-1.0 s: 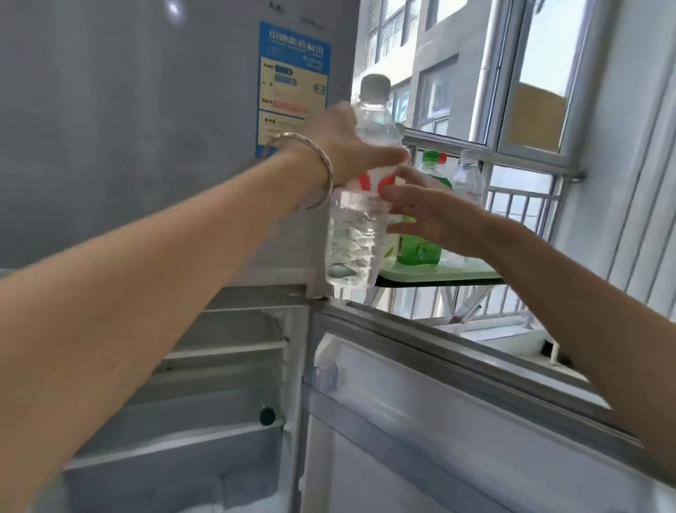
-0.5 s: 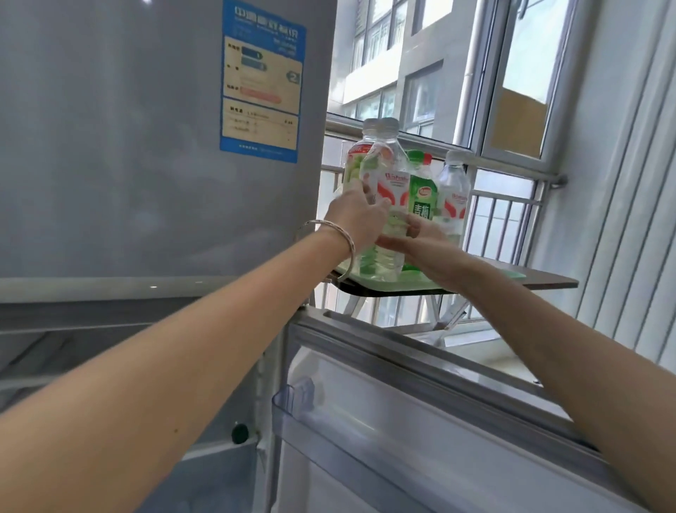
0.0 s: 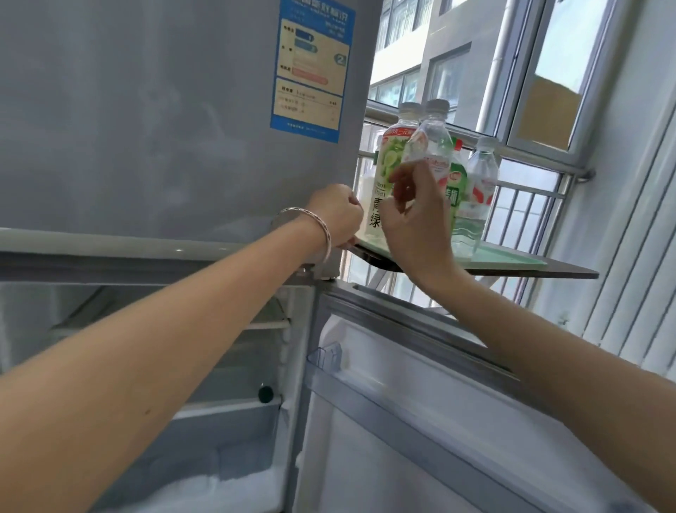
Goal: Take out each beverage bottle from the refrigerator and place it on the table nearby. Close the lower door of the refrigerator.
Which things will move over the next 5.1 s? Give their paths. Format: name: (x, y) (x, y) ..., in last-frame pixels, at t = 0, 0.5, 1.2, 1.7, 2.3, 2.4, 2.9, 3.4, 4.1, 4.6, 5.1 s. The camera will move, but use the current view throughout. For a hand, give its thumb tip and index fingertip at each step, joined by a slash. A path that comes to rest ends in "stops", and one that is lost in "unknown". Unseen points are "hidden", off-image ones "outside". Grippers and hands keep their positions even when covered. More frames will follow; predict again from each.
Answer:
clear water bottle with dark green cap: (259, 372) (259, 372) (255, 372) (217, 372) (341, 233) (381, 201) (479, 164) (454, 184) stops
gray lower refrigerator door: (454, 450) (454, 450) (454, 450) (454, 450) (454, 450) (454, 450) (454, 450) (454, 450) (441, 512) outside (156, 483)
left hand: (353, 211)/(364, 216) (214, 371)/(208, 377) (204, 398)/(204, 406) (229, 378)/(216, 345) (375, 201)/(338, 152) (421, 166)/(377, 120) (484, 213)/(479, 219) (456, 242)/(458, 242) (426, 322)/(420, 331) (388, 359)/(366, 316) (122, 331)/(176, 302)
right hand: (388, 202)/(389, 186) (242, 380)/(248, 378) (248, 406)/(255, 392) (222, 352)/(223, 335) (322, 300)/(351, 220) (363, 266)/(397, 189) (453, 207)/(481, 180) (450, 221)/(469, 202) (444, 332)/(428, 324) (408, 362)/(377, 341) (240, 357)/(232, 302)

